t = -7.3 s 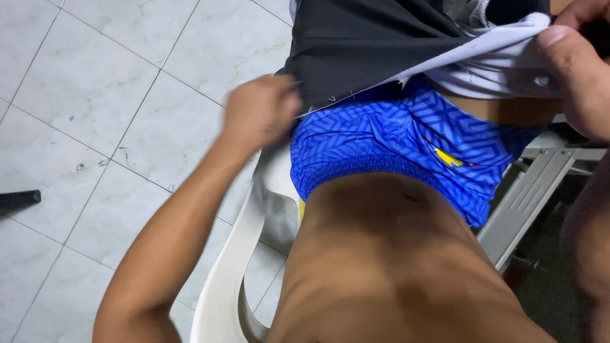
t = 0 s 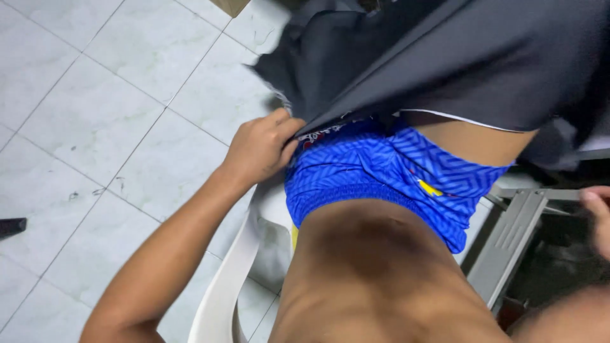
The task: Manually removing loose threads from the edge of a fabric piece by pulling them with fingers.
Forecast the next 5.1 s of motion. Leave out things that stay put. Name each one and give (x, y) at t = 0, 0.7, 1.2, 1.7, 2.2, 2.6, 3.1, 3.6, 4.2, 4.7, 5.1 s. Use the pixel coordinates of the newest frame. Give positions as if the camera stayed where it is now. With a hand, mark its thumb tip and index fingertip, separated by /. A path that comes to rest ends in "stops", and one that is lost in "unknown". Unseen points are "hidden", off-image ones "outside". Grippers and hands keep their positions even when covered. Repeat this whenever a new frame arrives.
dark gray fabric garment: (438, 59) (443, 67) (434, 71) (422, 73) (423, 76) (420, 76) (410, 72) (407, 73) (404, 76) (410, 74) (403, 71)
left hand: (294, 140)/(301, 123) (304, 123)/(306, 99) (371, 138)/(372, 130) (363, 148)/(361, 141) (274, 154)/(272, 155) (132, 270)/(123, 271) (223, 150)/(221, 146) (366, 150)/(365, 148) (357, 154)/(350, 158) (360, 165)/(346, 156) (340, 154)/(325, 164)
right hand: (576, 187)/(573, 190) (425, 124)/(410, 130) (428, 138)/(407, 138) (445, 135)/(425, 137) (460, 134)/(439, 136) (493, 131)/(475, 131) (480, 119)/(452, 109) (462, 123)/(433, 110) (461, 125)/(427, 114) (463, 123)/(436, 115) (386, 159)/(364, 162)

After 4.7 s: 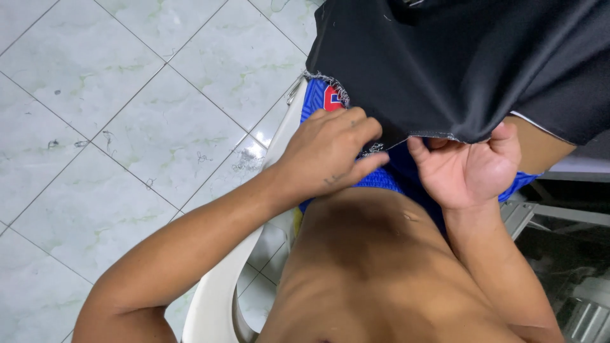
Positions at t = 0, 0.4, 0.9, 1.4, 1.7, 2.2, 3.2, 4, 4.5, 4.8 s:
dark gray fabric garment: (452, 65) (449, 59) (448, 61) (439, 60) (437, 63) (440, 62) (440, 61) (441, 64) stops
left hand: (383, 154)/(369, 142) (367, 139)/(348, 147) (327, 147)/(315, 153) (267, 124)/(267, 102) (373, 146)/(365, 146) (344, 141)/(342, 153) (216, 138)/(210, 120) (395, 153)/(394, 156) (396, 155)/(389, 156) (391, 159)/(375, 164)
right hand: (496, 125)/(473, 111) (410, 151)/(384, 152) (401, 134)/(387, 125) (418, 135)/(402, 122) (409, 144)/(397, 127) (407, 146)/(391, 132) (440, 146)/(426, 147) (465, 141)/(459, 156) stops

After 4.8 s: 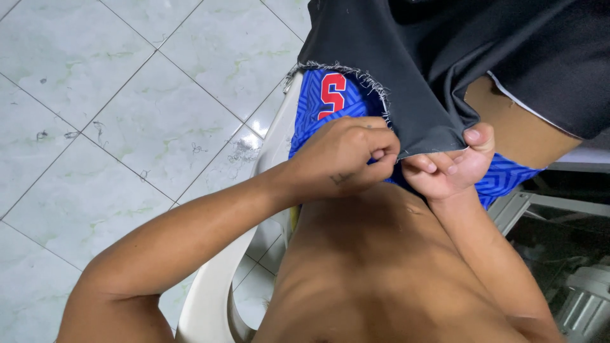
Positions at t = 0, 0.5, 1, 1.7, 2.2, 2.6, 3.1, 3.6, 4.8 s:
left hand: (392, 155)/(375, 161) (401, 152)/(394, 154) (397, 157)/(390, 157) (395, 155)/(379, 161) (318, 136)/(310, 133) (156, 133)/(163, 150) (424, 169)/(395, 158) (336, 97)/(333, 107) (401, 149)/(396, 167)
right hand: (470, 139)/(464, 155) (473, 140)/(464, 154) (472, 142)/(464, 154) (473, 140)/(465, 154) (477, 138)/(474, 151) (484, 137)/(482, 154) (471, 143)/(458, 152) (480, 144)/(477, 156) (407, 162)/(389, 151)

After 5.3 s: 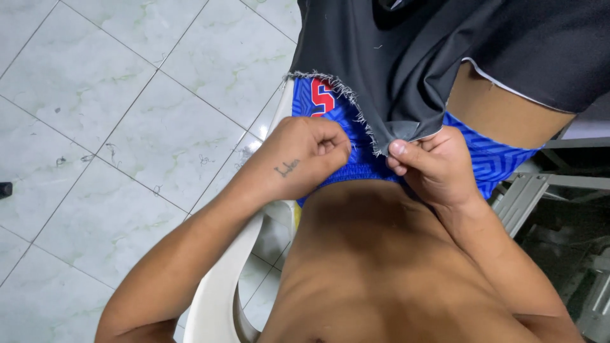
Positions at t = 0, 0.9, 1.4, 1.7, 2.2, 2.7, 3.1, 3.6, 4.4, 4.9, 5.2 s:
left hand: (348, 149)/(344, 159) (374, 148)/(369, 155) (375, 158)/(360, 160) (373, 158)/(353, 164) (369, 160)/(351, 168) (343, 146)/(331, 151) (366, 153)/(364, 142) (374, 157)/(354, 164) (370, 154)/(353, 159) (379, 151)/(366, 159) (376, 147)/(368, 157)
right hand: (390, 145)/(391, 144) (389, 158)/(396, 147) (382, 157)/(385, 140) (383, 159)/(384, 143) (383, 161)/(385, 144) (387, 160)/(389, 145) (387, 163)/(389, 145) (391, 171)/(397, 156) (399, 176)/(403, 162) (407, 178)/(412, 166) (419, 185)/(416, 171)

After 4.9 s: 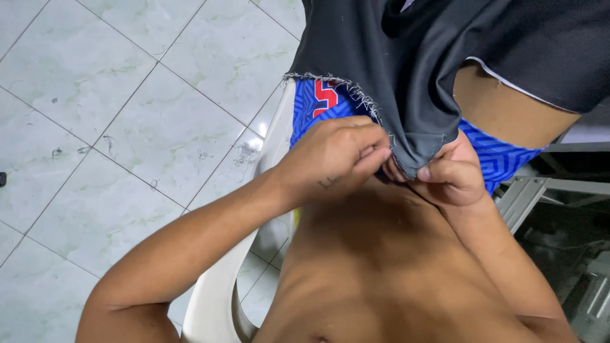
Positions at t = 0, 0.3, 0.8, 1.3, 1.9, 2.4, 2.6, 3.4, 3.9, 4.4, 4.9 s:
left hand: (384, 148)/(371, 156) (381, 144)/(372, 154) (377, 147)/(372, 154) (376, 149)/(377, 140) (386, 138)/(367, 152) (370, 126)/(362, 139) (337, 111)/(321, 119) (389, 134)/(389, 134) (400, 145)/(391, 145) (365, 122)/(356, 127) (398, 144)/(395, 117)
right hand: (411, 176)/(416, 165) (423, 184)/(420, 169) (437, 188)/(426, 160) (443, 191)/(431, 160) (454, 185)/(455, 178) (446, 194)/(432, 154) (460, 195)/(446, 153) (424, 151)/(416, 151) (421, 157)/(426, 154) (406, 160)/(414, 148) (414, 172)/(422, 164)

